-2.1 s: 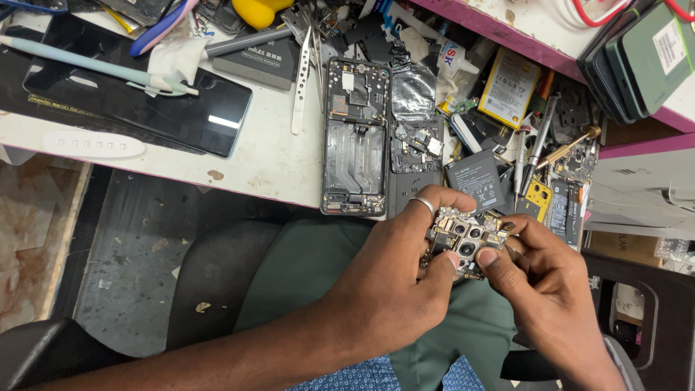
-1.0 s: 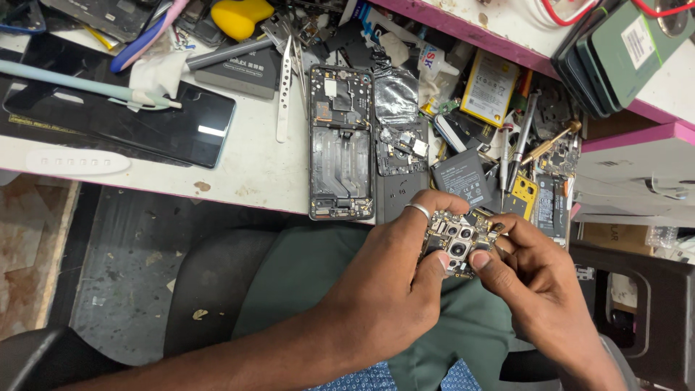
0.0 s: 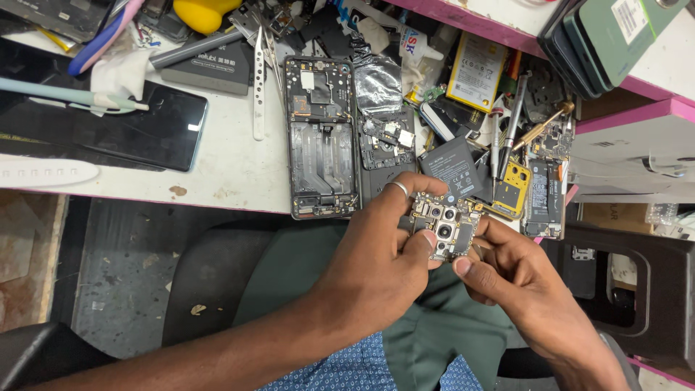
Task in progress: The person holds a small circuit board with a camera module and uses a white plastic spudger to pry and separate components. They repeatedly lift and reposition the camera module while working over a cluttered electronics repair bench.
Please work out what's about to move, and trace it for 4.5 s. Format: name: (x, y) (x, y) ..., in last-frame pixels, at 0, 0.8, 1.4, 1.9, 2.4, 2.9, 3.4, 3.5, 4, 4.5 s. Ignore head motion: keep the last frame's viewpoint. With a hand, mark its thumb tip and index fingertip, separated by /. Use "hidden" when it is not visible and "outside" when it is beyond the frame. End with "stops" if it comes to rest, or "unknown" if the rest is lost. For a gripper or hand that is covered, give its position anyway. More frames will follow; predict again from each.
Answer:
small phone circuit board with camera module: (445, 227) (450, 224) (447, 225) (445, 230) (446, 236) (447, 239) (447, 239) (448, 240) (456, 244) (468, 249)
left hand: (430, 236)/(445, 192) (427, 238)/(457, 198) (424, 239)/(450, 200) (432, 242)/(462, 215) (433, 247)/(461, 223) (433, 251)/(472, 231) (439, 253)/(460, 230) (440, 250)/(463, 225) (445, 255)/(467, 232) (462, 253)/(467, 232)
right hand: (459, 262)/(444, 240) (461, 259)/(454, 228) (449, 254)/(457, 240) (478, 246)/(474, 227) (482, 243)/(482, 227) (481, 248)/(486, 231) (479, 248)/(481, 235) (479, 250)/(480, 233) (483, 251)/(483, 244) (492, 257)/(491, 251)

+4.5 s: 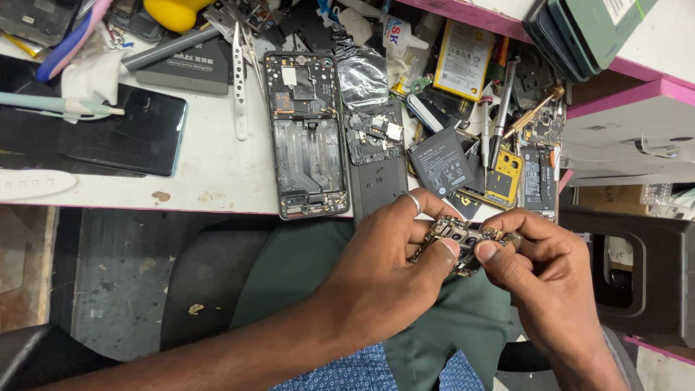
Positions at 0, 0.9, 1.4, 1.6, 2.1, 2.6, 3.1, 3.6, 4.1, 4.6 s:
small phone circuit board with camera module: (459, 243) (444, 245) (424, 243) (414, 245) (410, 244) (416, 240) (421, 239) (423, 242) stops
left hand: (451, 248)/(457, 226) (444, 247)/(450, 250) (410, 245)/(415, 237) (402, 243)/(409, 239) (397, 241)/(411, 242) (403, 240)/(417, 236) (407, 245)/(412, 232) (409, 249)/(408, 220) (412, 253)/(413, 237) (411, 236)/(422, 243)
right hand: (483, 250)/(483, 244) (470, 245)/(473, 250) (448, 236)/(457, 244) (437, 233)/(449, 244) (432, 229)/(439, 242) (440, 223)/(441, 236) (444, 229)/(439, 235) (450, 228)/(450, 239) (449, 230)/(453, 241) (454, 232)/(455, 239)

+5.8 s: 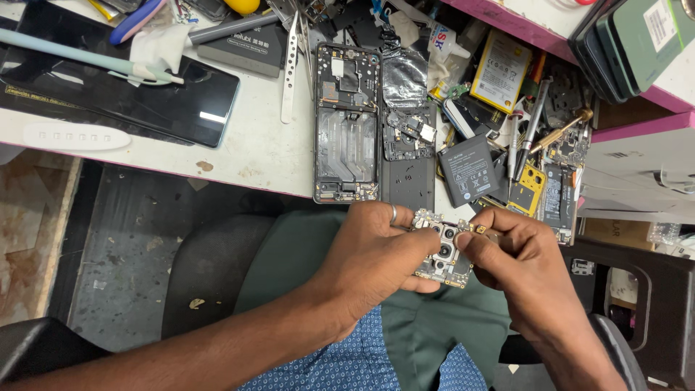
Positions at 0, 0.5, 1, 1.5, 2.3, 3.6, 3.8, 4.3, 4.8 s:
small phone circuit board with camera module: (444, 247) (447, 238) (446, 243) (447, 241) (464, 244) (447, 231) (441, 228) stops
left hand: (436, 238)/(441, 245) (437, 240)/(446, 237) (440, 236)/(446, 238) (442, 236)/(448, 238) (463, 244)/(465, 237) (434, 237)/(425, 210) (424, 228)/(421, 210) (418, 237)/(410, 208) (419, 242)/(414, 214)
right hand: (466, 238)/(468, 249) (471, 232)/(469, 243) (473, 240)/(472, 245) (471, 235)/(476, 243) (482, 255)/(467, 243) (453, 248)/(451, 230) (451, 242)/(444, 230) (443, 244)/(438, 235) (447, 248)/(447, 234)

